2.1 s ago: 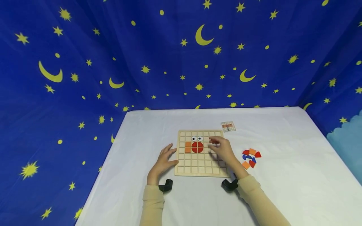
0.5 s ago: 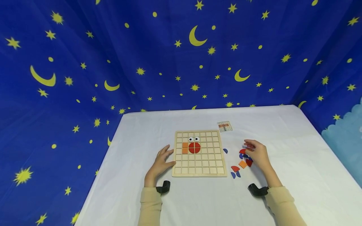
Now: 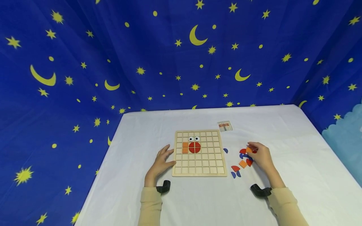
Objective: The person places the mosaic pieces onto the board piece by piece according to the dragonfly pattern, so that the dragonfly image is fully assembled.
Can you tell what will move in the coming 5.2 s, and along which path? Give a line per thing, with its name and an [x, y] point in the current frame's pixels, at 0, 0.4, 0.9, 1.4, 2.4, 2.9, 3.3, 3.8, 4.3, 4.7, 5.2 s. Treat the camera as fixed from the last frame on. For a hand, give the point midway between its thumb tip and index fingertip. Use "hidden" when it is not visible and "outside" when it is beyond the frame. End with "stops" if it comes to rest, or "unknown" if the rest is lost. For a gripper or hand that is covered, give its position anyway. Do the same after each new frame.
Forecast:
orange square tile: [249, 151] [249, 150] [248, 147] [242, 143] [220, 140] [211, 141] [205, 142] stops
right hand: [247, 148] [247, 148] [247, 146] [240, 142] [217, 138] [208, 139] [202, 142] [201, 143] [200, 143] [203, 143] [210, 143]

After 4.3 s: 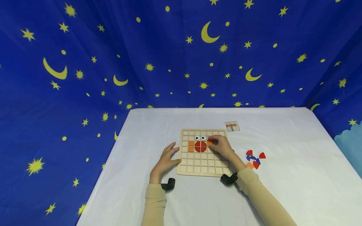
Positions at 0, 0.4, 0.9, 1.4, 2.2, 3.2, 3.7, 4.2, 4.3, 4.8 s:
orange square tile: [250, 165] [250, 165] hidden hidden hidden [250, 166] [249, 166] [248, 166] [247, 165] [237, 160]
right hand: [207, 143] [209, 143] [217, 143] [229, 147] [242, 156] [249, 165] [248, 166] [248, 166] [247, 165] [237, 160]

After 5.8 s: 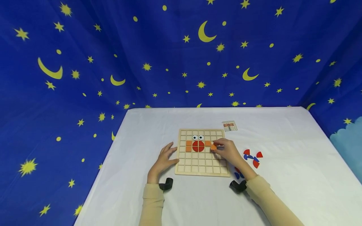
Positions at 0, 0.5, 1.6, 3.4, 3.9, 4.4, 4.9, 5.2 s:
blue semicircle tile: [245, 157] [245, 157] [245, 157] [247, 159] [247, 159] [238, 157] [222, 153] [213, 153]
right hand: [212, 146] [207, 147] [211, 147] [245, 158] [246, 158] [236, 156] [220, 152] [211, 152]

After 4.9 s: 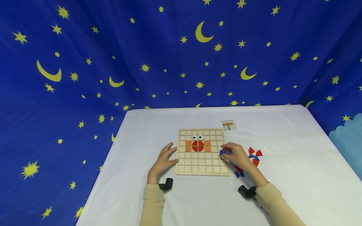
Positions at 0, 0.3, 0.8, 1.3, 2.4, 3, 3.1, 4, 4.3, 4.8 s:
blue semicircle tile: [221, 153] [212, 152] [197, 155] stops
right hand: [219, 151] [210, 151] [196, 156] [194, 157] [223, 147] [227, 149] stops

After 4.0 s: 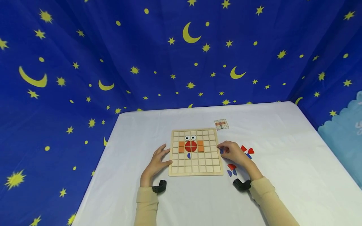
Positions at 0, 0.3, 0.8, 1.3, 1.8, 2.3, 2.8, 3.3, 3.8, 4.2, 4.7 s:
blue semicircle tile: [222, 151] [221, 151] [222, 151] [213, 151] [207, 153] [196, 154] [194, 156] stops
right hand: [218, 152] [218, 152] [218, 150] [209, 150] [203, 152] [193, 155] [191, 157] [205, 153] [241, 154] [243, 156] [234, 149]

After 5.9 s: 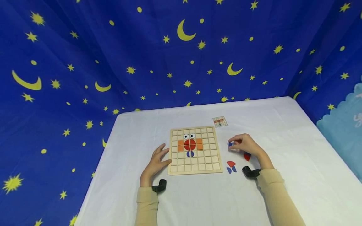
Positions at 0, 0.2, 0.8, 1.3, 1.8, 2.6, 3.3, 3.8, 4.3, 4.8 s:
blue semicircle tile: [230, 144] [222, 147] [197, 160] [194, 160] stops
right hand: [227, 146] [219, 148] [194, 160] [191, 161] [191, 161] [214, 147] [247, 148] [235, 171] stops

